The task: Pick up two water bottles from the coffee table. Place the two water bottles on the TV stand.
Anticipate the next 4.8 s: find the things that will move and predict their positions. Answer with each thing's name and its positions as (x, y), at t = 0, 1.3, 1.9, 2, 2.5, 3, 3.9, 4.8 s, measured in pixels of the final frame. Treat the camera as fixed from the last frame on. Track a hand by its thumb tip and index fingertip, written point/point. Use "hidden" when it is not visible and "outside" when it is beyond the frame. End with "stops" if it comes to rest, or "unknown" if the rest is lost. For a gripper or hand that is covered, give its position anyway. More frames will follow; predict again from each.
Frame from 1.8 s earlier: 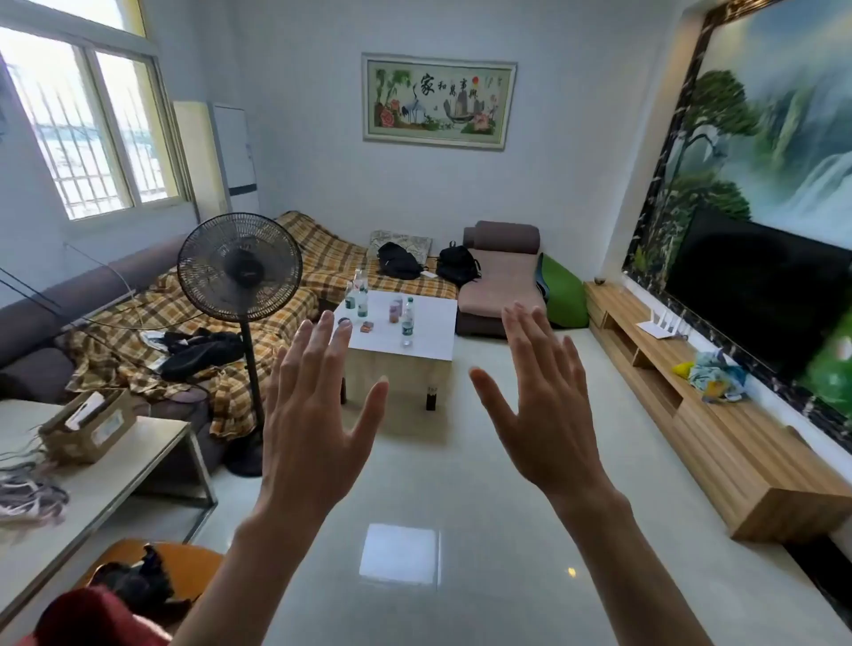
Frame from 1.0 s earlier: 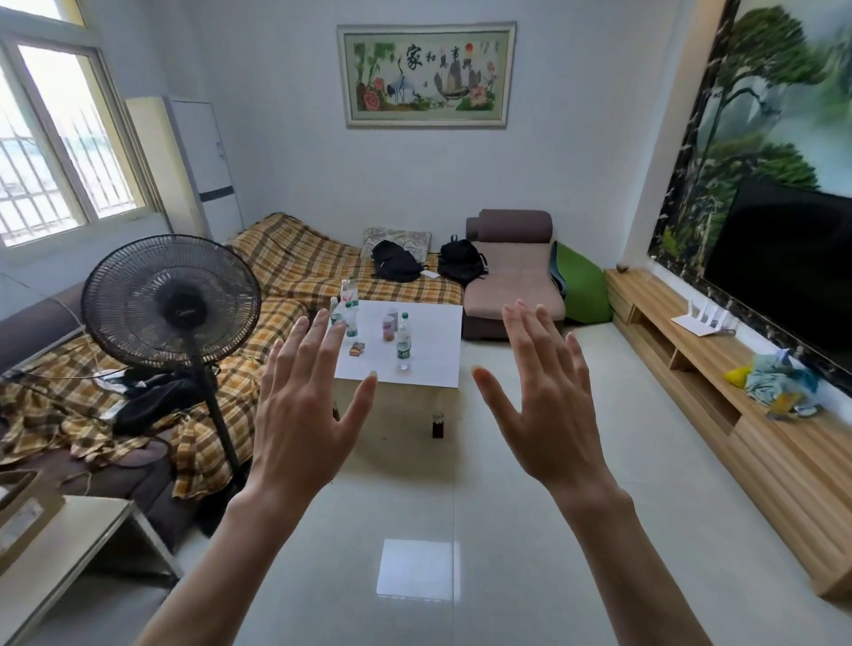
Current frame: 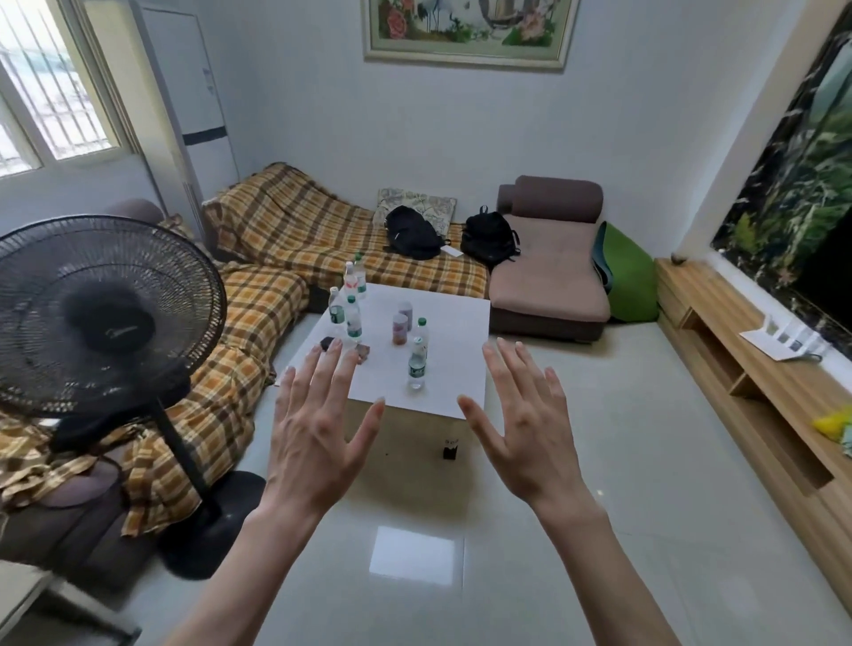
water bottle with white-and-green cap: (417, 366) (417, 366) (417, 366) (417, 366) (417, 366) (418, 357) (540, 290) (638, 247)
green-capped water bottle: (421, 336) (421, 336) (421, 336) (421, 336) (416, 333) (437, 324) (589, 279) (681, 249)
left hand: (376, 402)/(350, 347) (417, 282)/(406, 269) (419, 305)/(411, 297) (418, 310)/(412, 303) (422, 339)/(418, 333) (420, 333)/(417, 329) (548, 263)/(549, 259) (654, 221)/(653, 218)
right hand: (468, 395)/(490, 344) (461, 277)/(468, 265) (439, 292)/(442, 281) (433, 298)/(435, 287) (423, 326)/(416, 319) (442, 314)/(441, 312) (594, 264)/(597, 258) (689, 231)/(696, 228)

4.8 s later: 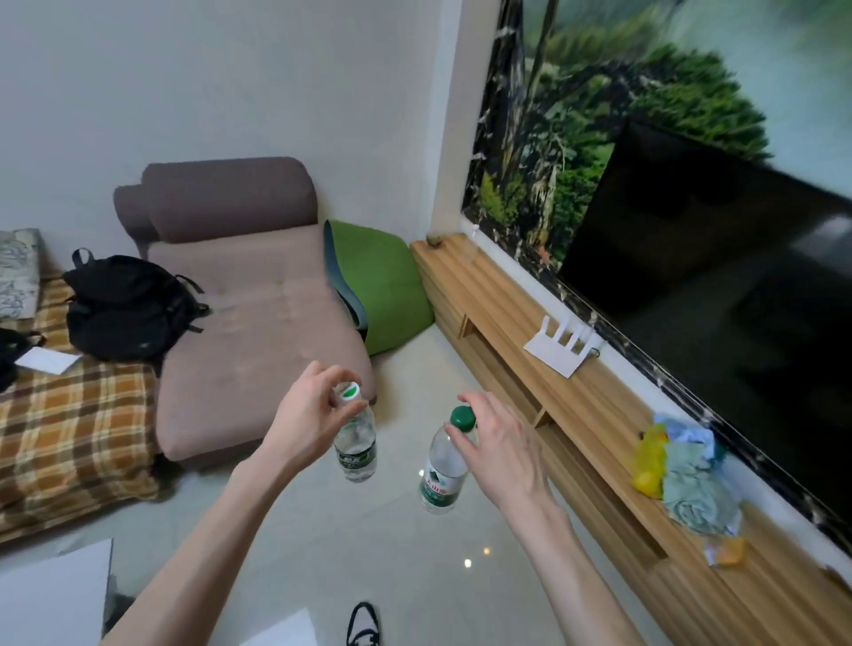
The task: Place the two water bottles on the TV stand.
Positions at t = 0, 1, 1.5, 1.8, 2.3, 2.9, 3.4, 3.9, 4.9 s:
water bottle with white-and-green cap: (354, 437) (460, 246) (473, 207) (471, 197) (482, 189) (492, 219) (491, 242) (490, 255) (487, 258)
green-capped water bottle: (447, 462) (510, 261) (515, 222) (511, 205) (517, 198) (519, 221) (511, 244) (502, 258) (496, 264)
left hand: (361, 402)/(357, 389) (472, 217)/(467, 212) (482, 179)/(480, 176) (480, 174)/(480, 170) (490, 168)/(489, 166) (497, 203)/(500, 200) (493, 231)/(498, 226) (491, 244)/(497, 242) (494, 234)/(499, 230)
right hand: (450, 425)/(461, 399) (513, 233)/(520, 229) (517, 199)/(525, 195) (513, 184)/(521, 182) (520, 180)/(527, 178) (520, 208)/(526, 203) (512, 232)/(517, 230) (502, 248)/(507, 244) (500, 238)/(512, 236)

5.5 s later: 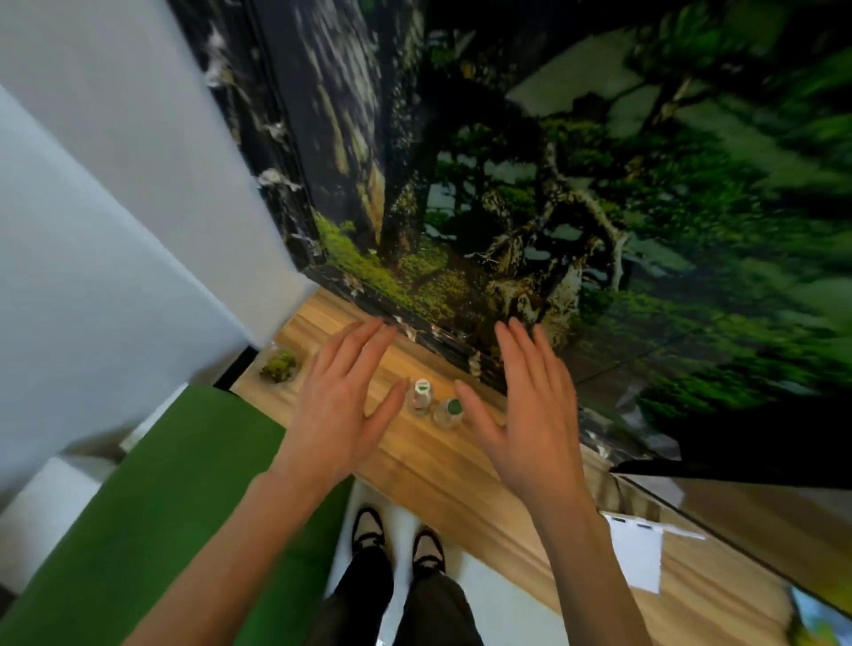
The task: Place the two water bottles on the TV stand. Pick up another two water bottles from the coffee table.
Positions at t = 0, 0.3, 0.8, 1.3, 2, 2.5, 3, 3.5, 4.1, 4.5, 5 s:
left hand: (407, 383)/(394, 331) (302, 470)/(248, 395) outside unknown
right hand: (463, 379)/(503, 322) (409, 430)/(443, 321) outside unknown

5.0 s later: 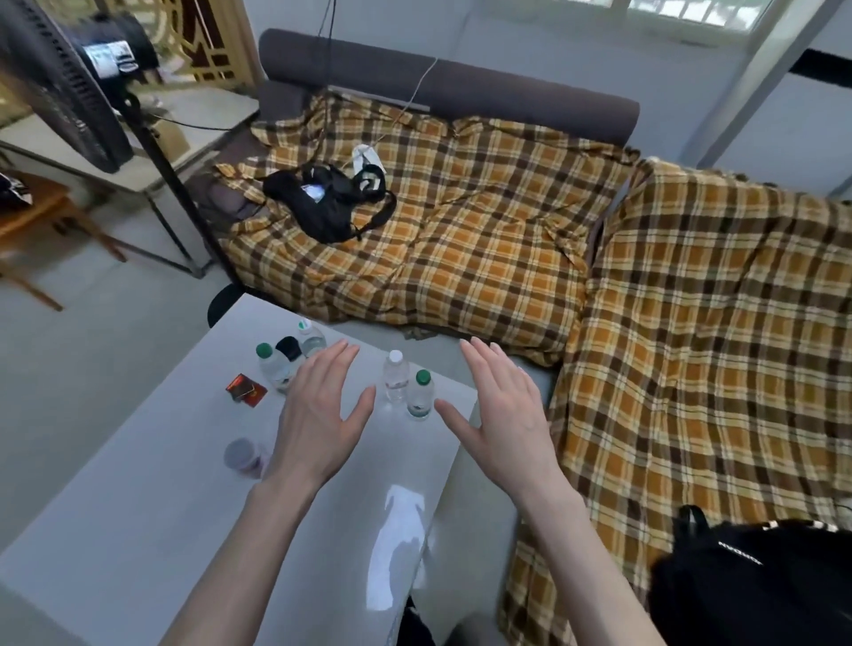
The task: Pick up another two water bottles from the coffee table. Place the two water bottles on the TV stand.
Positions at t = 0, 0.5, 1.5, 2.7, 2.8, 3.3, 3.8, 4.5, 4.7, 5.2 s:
white-capped water bottle with red label: (395, 377) (395, 377) (393, 377) outside outside hidden hidden hidden hidden hidden
green-capped water bottle: (421, 396) (421, 396) (421, 389) outside outside hidden hidden hidden hidden hidden
left hand: (367, 387)/(351, 348) (383, 362)/(375, 335) (388, 365)/(387, 355) outside unknown
right hand: (441, 398)/(469, 342) (420, 367)/(434, 325) (423, 375)/(427, 368) outside outside unknown

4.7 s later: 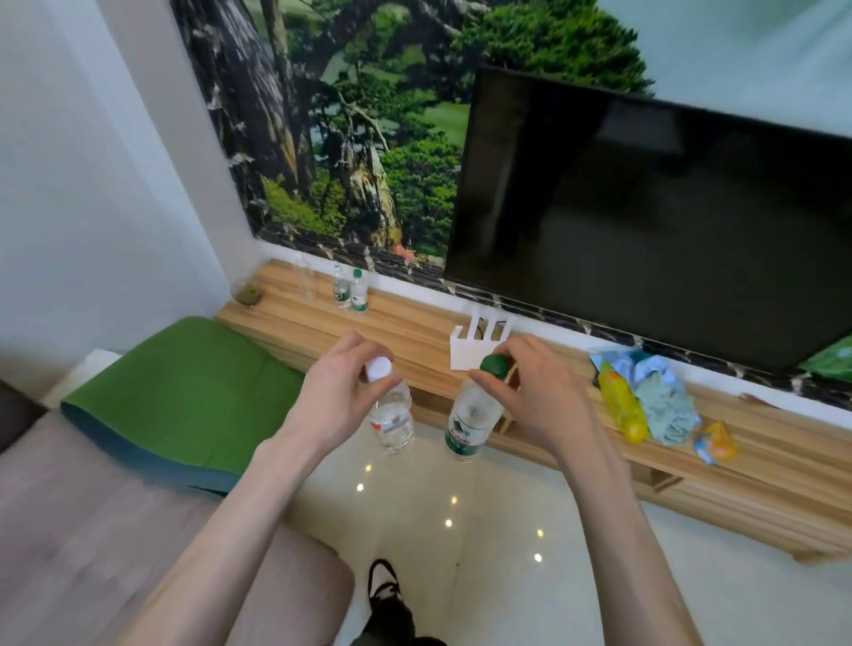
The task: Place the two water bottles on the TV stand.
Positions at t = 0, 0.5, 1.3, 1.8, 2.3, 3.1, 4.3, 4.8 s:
white-capped water bottle with red label: (390, 410) (355, 300) (372, 234) (375, 255) (379, 280) (381, 290) stops
green-capped water bottle: (475, 410) (416, 290) (406, 244) (397, 259) (395, 287) (392, 299) stops
left hand: (399, 376)/(390, 363) (364, 274)/(360, 266) (373, 223)/(377, 216) (373, 246)/(378, 238) (376, 276)/(381, 268) (377, 285)/(382, 278) (350, 190)/(348, 183) (353, 151)/(353, 131)
right hand: (470, 373)/(491, 366) (410, 257)/(427, 252) (401, 221)/(413, 218) (393, 241)/(400, 239) (389, 273)/(396, 271) (390, 287)/(394, 285) (379, 192)/(395, 180) (381, 141)/(408, 122)

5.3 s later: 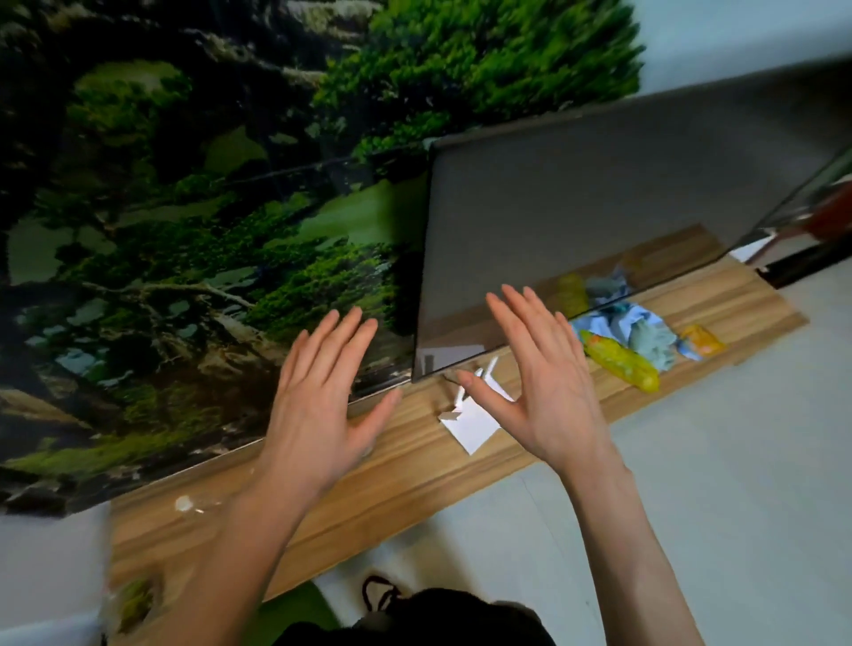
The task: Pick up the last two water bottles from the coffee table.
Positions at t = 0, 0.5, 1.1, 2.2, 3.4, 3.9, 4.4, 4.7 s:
left hand: (394, 385)/(367, 317) (771, 427)/(754, 349) outside unknown
right hand: (464, 368)/(495, 296) outside outside unknown

